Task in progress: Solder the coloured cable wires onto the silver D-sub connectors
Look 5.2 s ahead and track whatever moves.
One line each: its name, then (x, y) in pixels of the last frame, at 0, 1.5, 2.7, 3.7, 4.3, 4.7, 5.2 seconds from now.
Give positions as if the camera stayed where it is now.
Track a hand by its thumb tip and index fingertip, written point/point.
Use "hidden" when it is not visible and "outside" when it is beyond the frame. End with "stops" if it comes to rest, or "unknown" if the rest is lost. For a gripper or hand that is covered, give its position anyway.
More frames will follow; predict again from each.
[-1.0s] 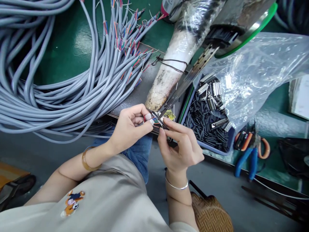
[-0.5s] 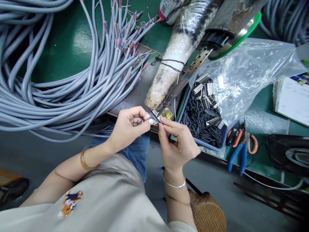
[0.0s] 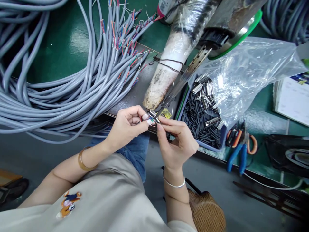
left hand: (162, 126)/(145, 122) (160, 125)/(146, 122) (164, 129)/(146, 125) (161, 122)/(145, 119) (157, 124)/(147, 123) (159, 120)/(147, 121) (158, 121)/(146, 120)

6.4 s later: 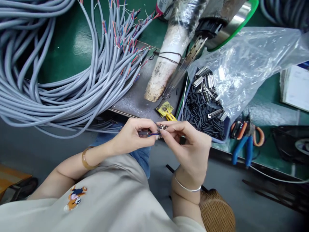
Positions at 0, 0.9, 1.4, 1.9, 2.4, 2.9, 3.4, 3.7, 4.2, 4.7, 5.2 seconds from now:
silver D-sub connector: (161, 128) (163, 128) (161, 124) (159, 122) (161, 127) (160, 126) (160, 127) (161, 126) (160, 127) (158, 125) (157, 125)
grey cable with coloured wires: (144, 133) (141, 131) (141, 129) (139, 130) (139, 132) (138, 132) (140, 132) (139, 130) (139, 130) (140, 133) (140, 129)
thin silver solder wire piece: (183, 104) (170, 103) (182, 103) (229, 147) (185, 105) (185, 102) (186, 105) (188, 105) (188, 108) (182, 107) (181, 113)
left hand: (159, 140)/(156, 140) (156, 137)/(155, 137) (155, 133)/(152, 132) (152, 125)/(146, 122) (153, 127)/(149, 122) (152, 126)/(146, 123) (153, 135)/(149, 131) (154, 135)/(154, 136) (153, 134)/(154, 136) (153, 136)/(155, 130) (152, 126)/(145, 125)
right hand: (162, 130)/(165, 135) (171, 137)/(173, 140) (202, 137)/(212, 132) (217, 189)/(213, 165) (162, 129)/(162, 117) (162, 128)/(160, 118) (164, 133)/(158, 130) (171, 136)/(165, 127) (165, 136)/(163, 128) (158, 131)/(156, 133) (199, 143)/(199, 136)

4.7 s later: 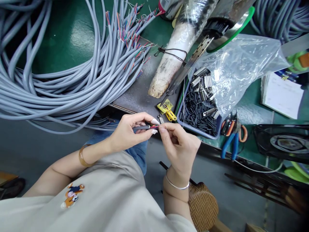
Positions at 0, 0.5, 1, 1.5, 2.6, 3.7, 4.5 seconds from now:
silver D-sub connector: (160, 121) (159, 121) (158, 113) (159, 107) (161, 106) (161, 104) (163, 145)
grey cable with coloured wires: (142, 128) (142, 124) (142, 119) (143, 113) (143, 111) (143, 110) (145, 139)
thin silver solder wire piece: (184, 103) (186, 109) (186, 100) (187, 94) (189, 92) (190, 91) (206, 117)
left hand: (156, 131)/(157, 126) (155, 121)/(147, 121) (157, 120)/(149, 120) (151, 113)/(151, 114) (155, 110)/(151, 112) (155, 109)/(153, 112) (158, 133)/(155, 134)
right hand: (160, 127)/(158, 129) (201, 136)/(202, 130) (161, 123)/(162, 125) (163, 116)/(163, 121) (163, 114)/(164, 118) (160, 112)/(162, 114) (185, 143)/(181, 141)

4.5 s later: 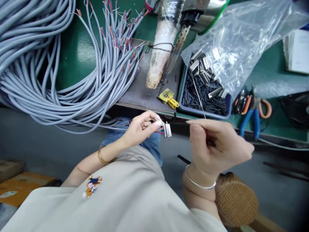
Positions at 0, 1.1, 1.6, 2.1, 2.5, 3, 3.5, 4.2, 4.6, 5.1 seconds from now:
silver D-sub connector: (168, 130) (170, 136) (168, 118) (172, 123) (172, 126) (170, 128) (170, 126) (166, 109) (162, 111) (161, 110)
grey cable with coloured wires: (151, 128) (153, 130) (148, 121) (154, 122) (153, 123) (151, 124) (151, 124) (150, 118) (148, 118) (147, 118)
thin silver solder wire piece: (198, 96) (257, 93) (206, 85) (191, 86) (189, 81) (187, 83) (188, 84) (183, 87) (180, 86) (183, 88)
small black heat-shrink sleeve: hidden hidden (212, 92) (168, 118) (166, 119) (164, 121) (163, 119) hidden hidden hidden
left hand: (161, 120)/(160, 122) (161, 131)/(158, 127) (161, 117)/(154, 116) (168, 121)/(160, 121) (169, 124)/(160, 123) (167, 125)/(159, 126) (160, 122)/(159, 118) (163, 122)/(162, 117) (162, 123)/(158, 120) (162, 121)/(155, 117)
right hand: (184, 123)/(181, 123) (205, 107)/(203, 113) (205, 87)/(202, 88) (173, 114)/(171, 118) (170, 116)/(170, 120) (167, 117)/(170, 124) (162, 122)/(165, 120) (170, 113)/(166, 107) (168, 114)/(165, 107) (165, 119)/(163, 120)

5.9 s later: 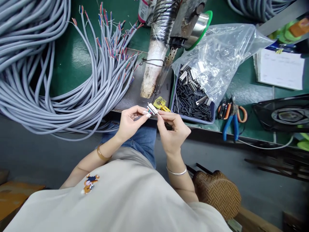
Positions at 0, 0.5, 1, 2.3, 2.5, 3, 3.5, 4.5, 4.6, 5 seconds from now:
silver D-sub connector: (153, 109) (152, 104) (153, 103) (151, 103) (151, 103) (151, 103) (151, 105) (152, 139) (146, 140) hidden
grey cable with coloured wires: (140, 117) (139, 109) (139, 107) (138, 108) (138, 108) (138, 108) (138, 112) (140, 139) (137, 138) (113, 132)
thin silver solder wire piece: (174, 95) (175, 88) (173, 86) (174, 85) (174, 85) (173, 84) (174, 87) (196, 103) (187, 97) (176, 97)
left hand: (154, 116)/(148, 116) (155, 108)/(144, 109) (156, 104)/(144, 106) (156, 107)/(144, 108) (157, 108)/(144, 108) (156, 106)/(145, 108) (157, 111)/(145, 111) (148, 141)/(148, 142) (145, 140)/(145, 142) (120, 91)/(122, 92)
right hand: (158, 116)/(158, 118) (157, 112)/(159, 115) (158, 111)/(159, 114) (155, 110)/(156, 113) (155, 109)/(155, 112) (154, 109)/(155, 113) (155, 111)/(155, 114) (209, 128)/(215, 121) (202, 121)/(215, 111) (187, 119)/(189, 119)

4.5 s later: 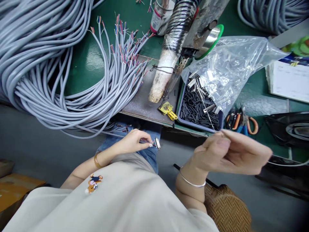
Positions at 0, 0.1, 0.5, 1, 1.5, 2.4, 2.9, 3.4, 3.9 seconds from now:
silver D-sub connector: (157, 143) (151, 144) hidden hidden hidden hidden hidden hidden hidden
grey cable with coloured wires: (144, 142) (142, 141) (118, 133) (118, 133) (118, 133) hidden hidden hidden hidden
grey cable with coloured wires: hidden hidden (122, 85) (116, 94) (117, 98) (149, 127) (150, 132) (149, 128) (149, 129)
thin silver solder wire piece: (206, 110) (197, 104) (185, 103) (207, 117) (206, 115) (181, 97) (177, 96) (178, 97) (182, 100)
left hand: (153, 145)/(152, 146) (150, 144)/(150, 145) (129, 94)/(131, 95) (123, 93)/(122, 88) (129, 100)/(126, 94) (159, 131)/(153, 128) (160, 134)/(152, 131) (159, 132)/(155, 126) (157, 129)/(155, 131)
right hand: (218, 135)/(225, 129) (212, 128)/(225, 120) (195, 125)/(198, 125) (216, 143)/(210, 142) (210, 139)/(209, 136) (168, 120)/(164, 121) (160, 120)/(160, 126) (168, 121)/(164, 123) (176, 123)/(170, 126)

